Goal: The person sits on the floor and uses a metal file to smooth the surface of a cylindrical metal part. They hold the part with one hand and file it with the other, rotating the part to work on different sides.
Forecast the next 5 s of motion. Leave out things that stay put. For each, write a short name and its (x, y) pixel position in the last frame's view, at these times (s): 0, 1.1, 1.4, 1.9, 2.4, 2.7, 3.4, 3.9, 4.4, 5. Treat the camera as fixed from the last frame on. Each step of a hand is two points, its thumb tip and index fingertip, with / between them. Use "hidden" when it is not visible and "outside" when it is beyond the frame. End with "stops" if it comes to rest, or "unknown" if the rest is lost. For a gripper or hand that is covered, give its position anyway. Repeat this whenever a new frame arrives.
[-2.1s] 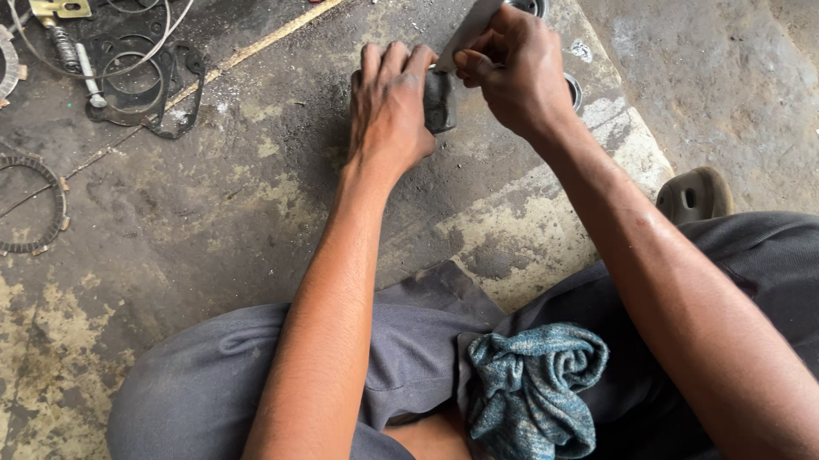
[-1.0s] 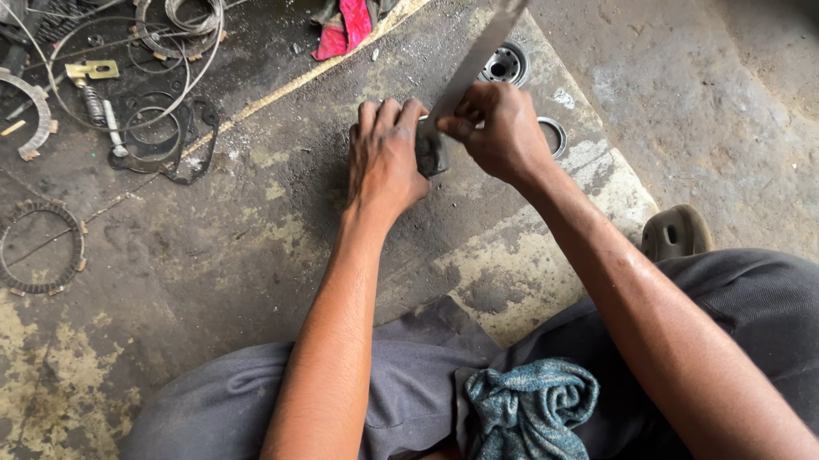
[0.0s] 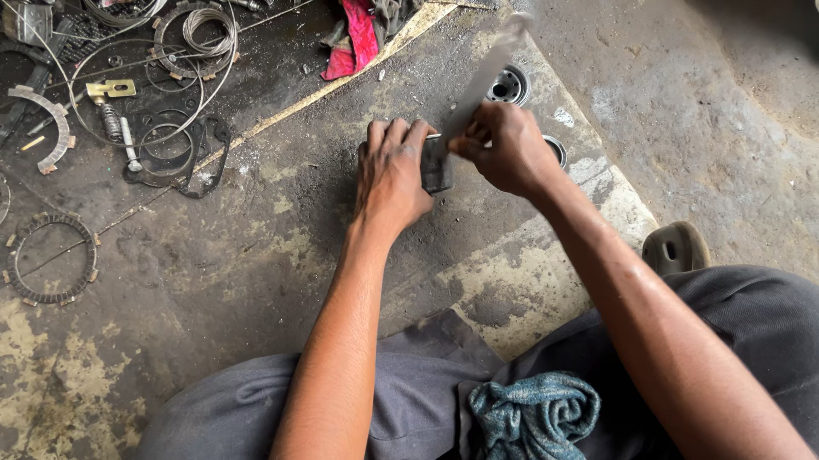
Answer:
flat serrated metal blade: (482, 82) (495, 88) (488, 93) (500, 88) (487, 90) (493, 89) (497, 89) (497, 87) (468, 100) (487, 90)

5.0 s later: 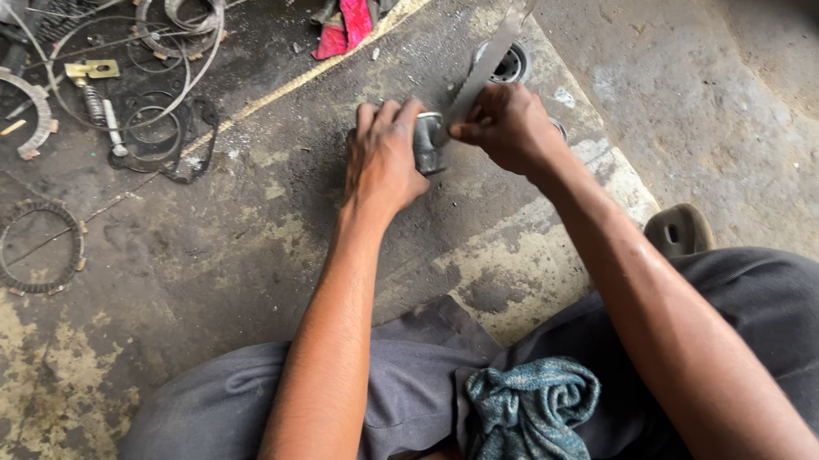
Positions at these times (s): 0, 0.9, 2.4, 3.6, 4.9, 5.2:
flat serrated metal blade: (484, 66) (480, 72) (433, 74) (434, 78) (434, 82) (440, 77)
right hand: (457, 128)/(457, 124) (456, 139)/(460, 131) (461, 132)/(444, 131) (455, 138)/(445, 129) (442, 138)/(437, 131) (443, 136)/(438, 127)

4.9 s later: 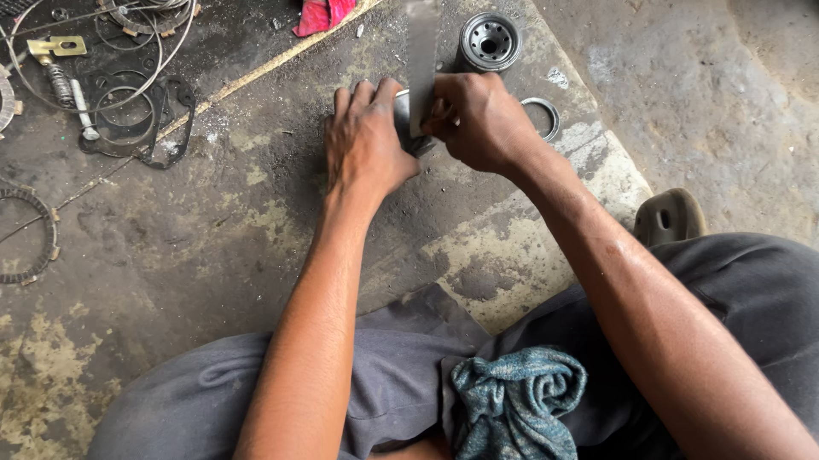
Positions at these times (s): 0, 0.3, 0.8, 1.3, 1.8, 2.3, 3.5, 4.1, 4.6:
flat serrated metal blade: (421, 57) (428, 53) (420, 54) (414, 53) (413, 59) (412, 51) (396, 65) (440, 67) (439, 76)
right hand: (430, 118)/(425, 110) (432, 116)/(426, 107) (435, 116)/(431, 107) (428, 117)/(425, 109) (430, 125)/(421, 113) (441, 106)/(429, 105) (437, 116)/(440, 111) (441, 117)/(440, 109) (439, 136)/(440, 131)

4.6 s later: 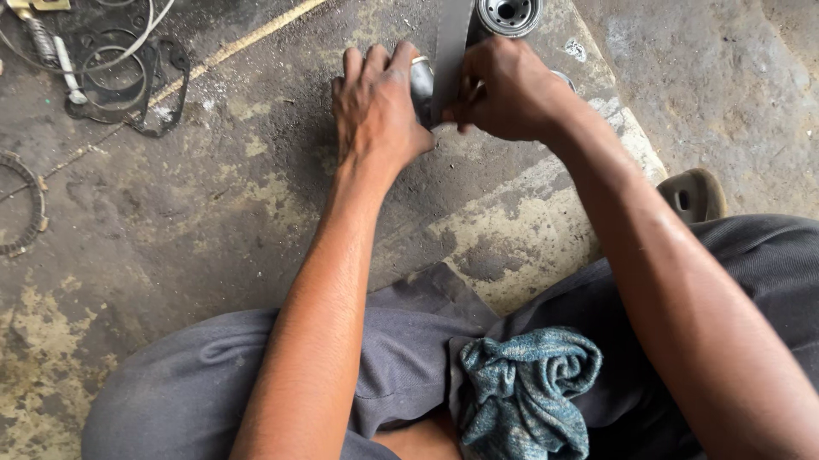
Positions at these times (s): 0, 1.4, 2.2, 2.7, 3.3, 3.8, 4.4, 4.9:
flat serrated metal blade: (452, 38) (482, 24) (459, 30) (458, 36) (462, 33) (470, 26) stops
left hand: (412, 130)/(407, 64) (417, 134)/(422, 60) (424, 128)/(427, 69) (411, 137)/(422, 68) (411, 138)/(420, 68) (412, 135)/(414, 62) stops
right hand: (450, 105)/(451, 99) (456, 50)/(457, 45) (459, 70)/(462, 65) (454, 74)/(458, 66) (461, 69)/(460, 62) (466, 46)/(466, 45) (465, 54)/(467, 48) (469, 41)/(470, 39)

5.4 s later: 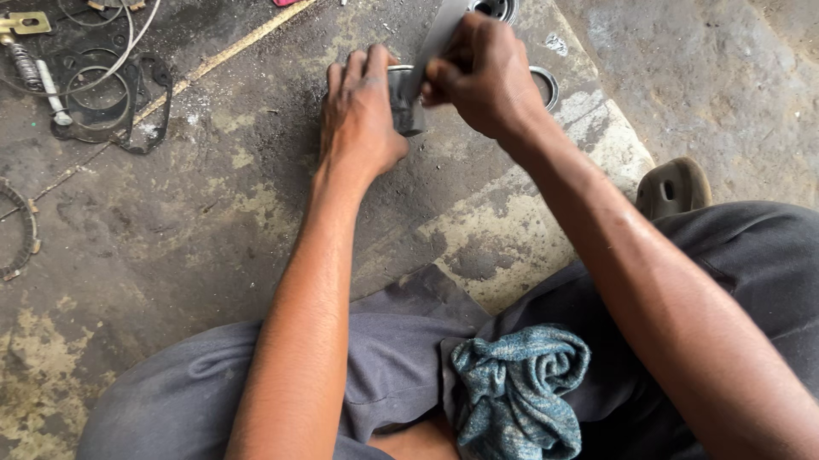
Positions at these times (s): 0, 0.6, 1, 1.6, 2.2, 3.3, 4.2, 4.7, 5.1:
flat serrated metal blade: (442, 29) (444, 30) (447, 20) (453, 14) (453, 9) (432, 18) (423, 26) (426, 24) (428, 34)
right hand: (441, 60)/(440, 56) (444, 59)/(445, 51) (439, 50)/(446, 42) (436, 56)/(443, 48) (436, 54)/(446, 44) (426, 58)/(431, 49) (425, 76)/(431, 68) (423, 66)/(433, 52) (427, 79)/(430, 68)

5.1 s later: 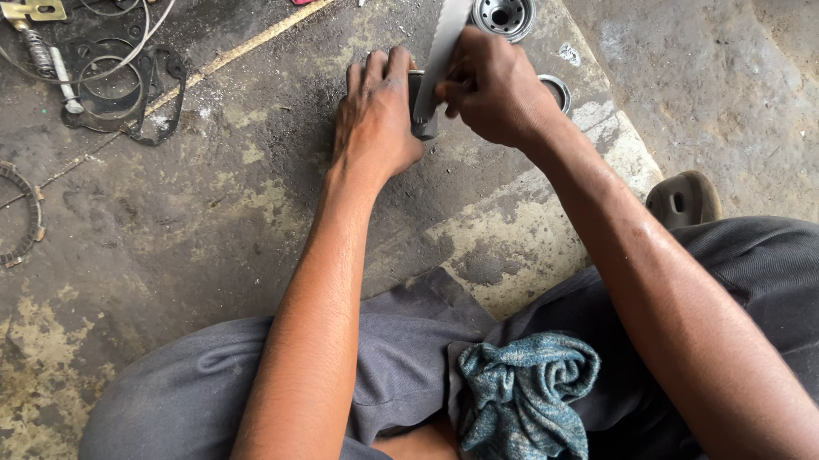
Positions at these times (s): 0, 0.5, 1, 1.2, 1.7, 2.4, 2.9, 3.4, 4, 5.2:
right hand: (443, 83)/(447, 72) (451, 64)/(455, 53) (445, 78)/(448, 69) (463, 60)/(458, 52) (460, 55)/(455, 44) (455, 54)/(457, 36) (460, 65)/(450, 61) (455, 65)/(452, 64) (464, 56)/(450, 55) (451, 78)/(455, 69)

